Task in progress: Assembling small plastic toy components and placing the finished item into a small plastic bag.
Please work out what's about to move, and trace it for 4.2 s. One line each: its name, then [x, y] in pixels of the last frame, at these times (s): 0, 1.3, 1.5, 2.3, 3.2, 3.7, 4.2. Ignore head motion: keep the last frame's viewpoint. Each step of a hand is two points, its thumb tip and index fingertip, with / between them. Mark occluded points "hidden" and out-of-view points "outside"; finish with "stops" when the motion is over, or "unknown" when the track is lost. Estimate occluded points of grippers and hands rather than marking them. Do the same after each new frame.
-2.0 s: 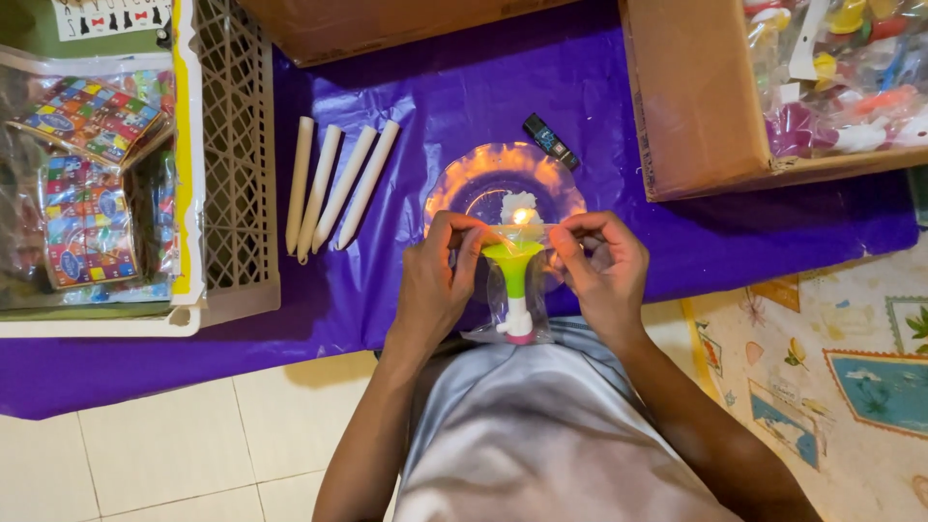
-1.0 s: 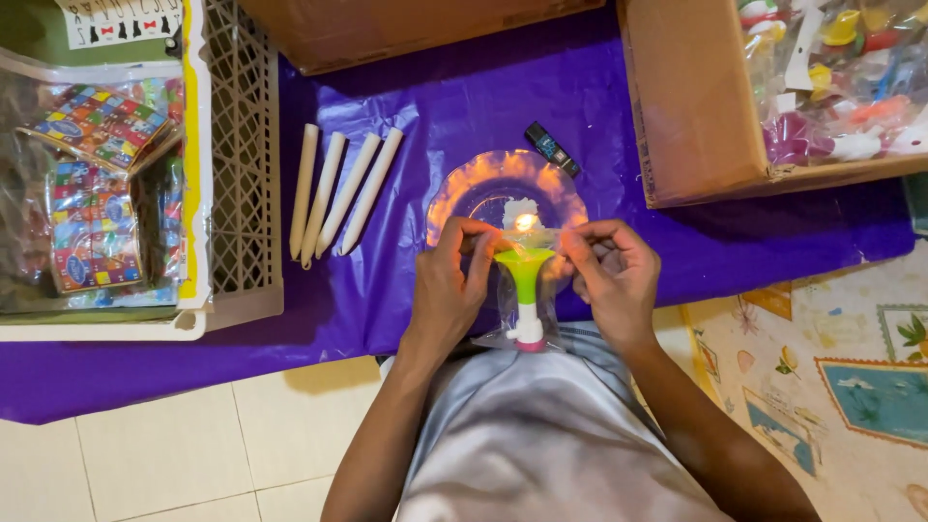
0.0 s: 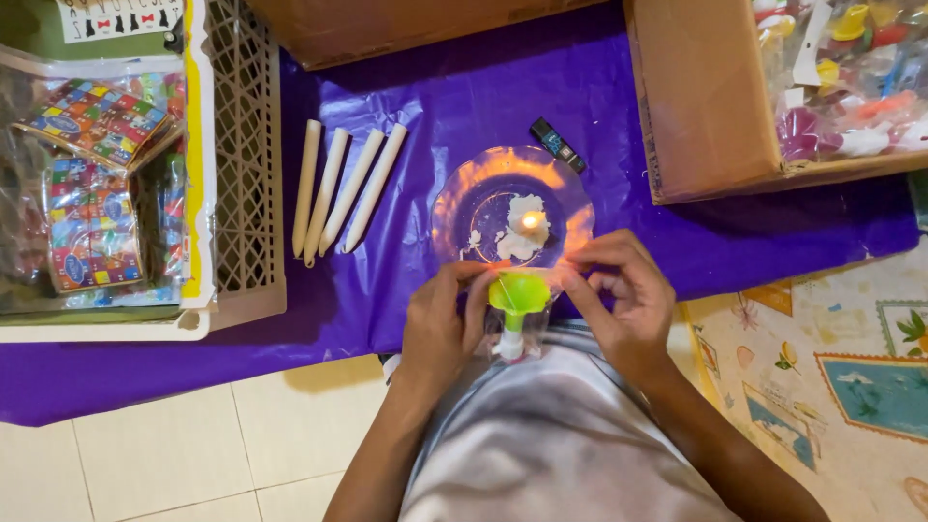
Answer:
green toy trumpet in clear plastic bag: [518, 306] [536, 308] [535, 306] [541, 315] [556, 288] [546, 287] [544, 307]
left hand: [491, 276]/[486, 272] [515, 288]/[507, 286] [520, 303]/[512, 263] [530, 282]/[529, 289] [525, 248]/[525, 256] [506, 242]/[507, 252] [512, 273]/[513, 278]
right hand: [565, 272]/[573, 257] [571, 290]/[570, 291] [564, 300]/[564, 304] [568, 267]/[565, 272] [561, 230]/[561, 230] [547, 227]/[551, 227] [548, 255]/[551, 254]

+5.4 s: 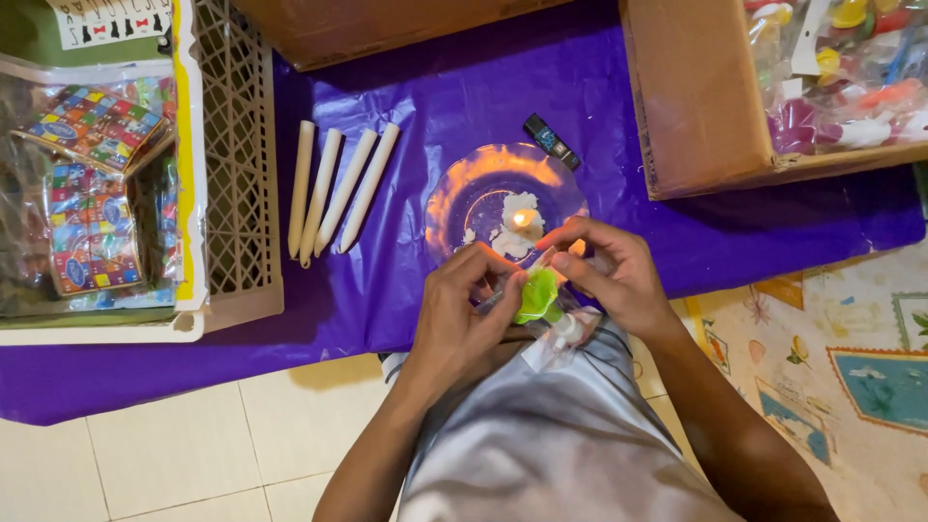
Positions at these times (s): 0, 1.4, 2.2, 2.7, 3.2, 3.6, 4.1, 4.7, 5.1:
green toy trumpet in clear plastic bag: [545, 307] [539, 303] [534, 297] [534, 290] [529, 300] [524, 303] [524, 292] [535, 288] [530, 283]
left hand: [525, 277]/[520, 280] [510, 272]/[511, 269] [516, 235]/[516, 241] [513, 228]/[513, 233] [500, 249]/[498, 239] [486, 247]/[494, 242] [495, 246]/[495, 249] [497, 235]/[499, 237] [486, 226]/[488, 225]
right hand: [551, 253]/[540, 246] [553, 273]/[550, 277] [567, 256]/[563, 262] [565, 248]/[561, 253] [552, 272]/[550, 278] [546, 273]/[543, 282] [558, 263]/[553, 250] [574, 245]/[572, 241] [567, 236]/[566, 231]

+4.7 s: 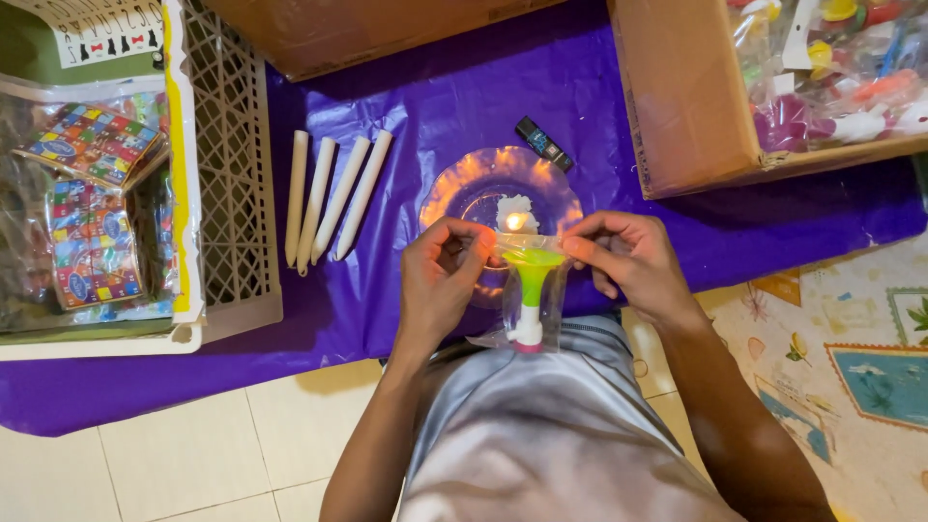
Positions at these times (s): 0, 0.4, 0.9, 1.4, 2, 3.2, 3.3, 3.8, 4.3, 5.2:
green toy trumpet in clear plastic bag: [529, 290] [524, 286] [512, 286] [491, 288] [530, 288] [526, 305] [528, 306] [526, 307] [526, 309] [530, 300]
left hand: [489, 238]/[491, 241] [478, 230]/[480, 229] [464, 230]/[465, 229] [441, 239]/[444, 238] [479, 238]/[479, 237] [508, 296]/[509, 289] [506, 295]/[510, 288] [511, 297]/[510, 292] [522, 297]/[520, 296] [494, 281]/[496, 280]
right hand: [567, 246]/[565, 243] [559, 238]/[558, 232] [546, 234]/[550, 227] [526, 236]/[535, 232] [570, 242]/[578, 239] [538, 283]/[538, 275] [540, 287]/[542, 277] [541, 293]/[542, 281] [540, 294]/[542, 287] [568, 269]/[565, 276]

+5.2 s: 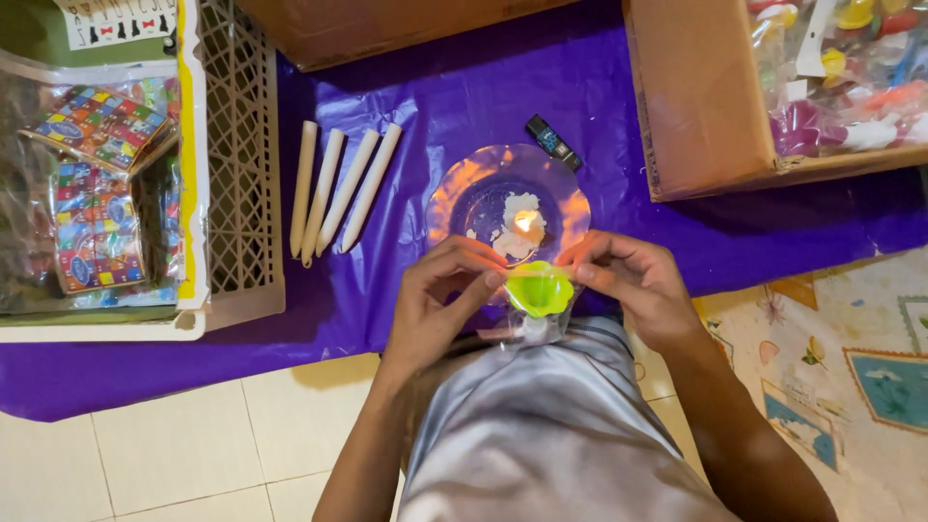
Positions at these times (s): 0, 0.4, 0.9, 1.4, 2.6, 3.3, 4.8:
green toy trumpet in clear plastic bag: [538, 297] [549, 301] [554, 288] [535, 281] [522, 307] [543, 325] [537, 312]
left hand: [503, 276]/[505, 276] [510, 257]/[510, 259] [516, 236]/[514, 239] [495, 230]/[492, 229] [516, 294]/[507, 292] [532, 289]/[527, 292] [510, 271]/[513, 259]
right hand: [577, 267]/[574, 274] [590, 255]/[587, 255] [593, 240]/[585, 239] [575, 229]/[567, 232] [555, 283]/[556, 280] [554, 278]/[554, 273] [537, 258]/[541, 255]

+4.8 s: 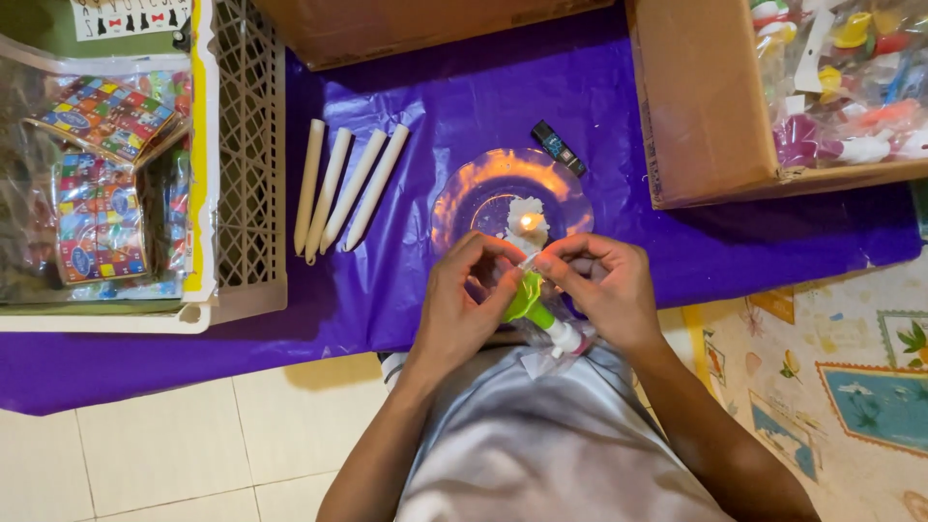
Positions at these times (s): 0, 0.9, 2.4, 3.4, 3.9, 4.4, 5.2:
green toy trumpet in clear plastic bag: [542, 313] [547, 303] [568, 283] [551, 294] [547, 328] [553, 293] [543, 299]
left hand: [518, 272]/[521, 260] [521, 263]/[523, 264] [534, 262]/[530, 262] [510, 271]/[511, 269] [531, 282]/[530, 282] [523, 254]/[526, 259] [514, 259]/[516, 267]
right hand: [543, 260]/[547, 257] [556, 250]/[557, 252] [576, 222]/[578, 224] [557, 234]/[557, 235] [548, 277]/[548, 275] [554, 233]/[555, 233] [546, 244]/[547, 243]

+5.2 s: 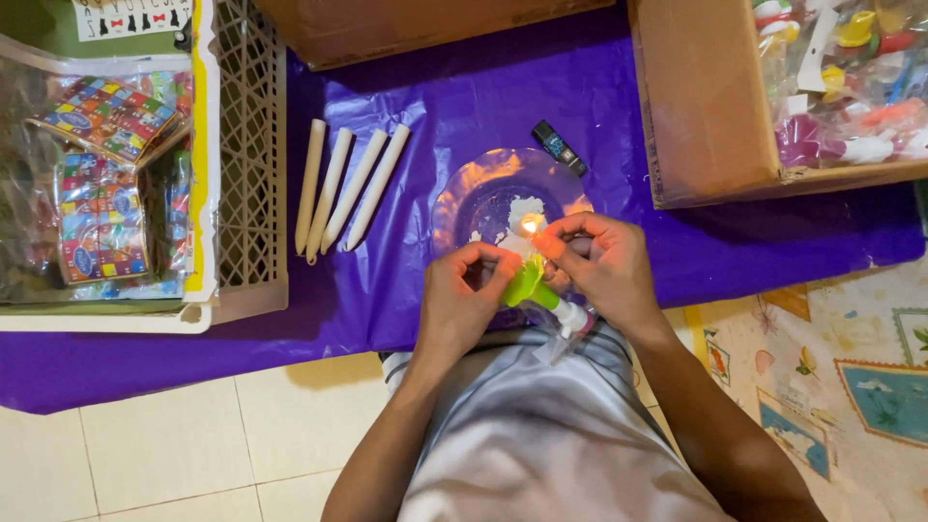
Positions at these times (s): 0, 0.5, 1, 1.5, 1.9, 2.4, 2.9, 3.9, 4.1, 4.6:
green toy trumpet in clear plastic bag: [544, 299] [536, 303] [535, 297] [541, 317] [547, 318] [560, 297] [577, 291] [540, 328] [542, 322] [544, 315]
left hand: [514, 259]/[517, 266] [505, 266]/[508, 272] [505, 257]/[510, 262] [516, 282]/[516, 290] [526, 289]/[524, 293] [526, 307]/[521, 279] [534, 294]/[533, 287] [525, 281]/[519, 247] [528, 273]/[507, 247] [532, 258]/[495, 251]
right hand: [547, 244]/[548, 242] [546, 260]/[541, 253] [548, 262]/[535, 254] [547, 265]/[537, 256] [566, 259]/[548, 254] [592, 241]/[586, 245] [619, 249]/[611, 252] [547, 285]/[543, 281] [550, 269]/[548, 269] [551, 264]/[550, 258]

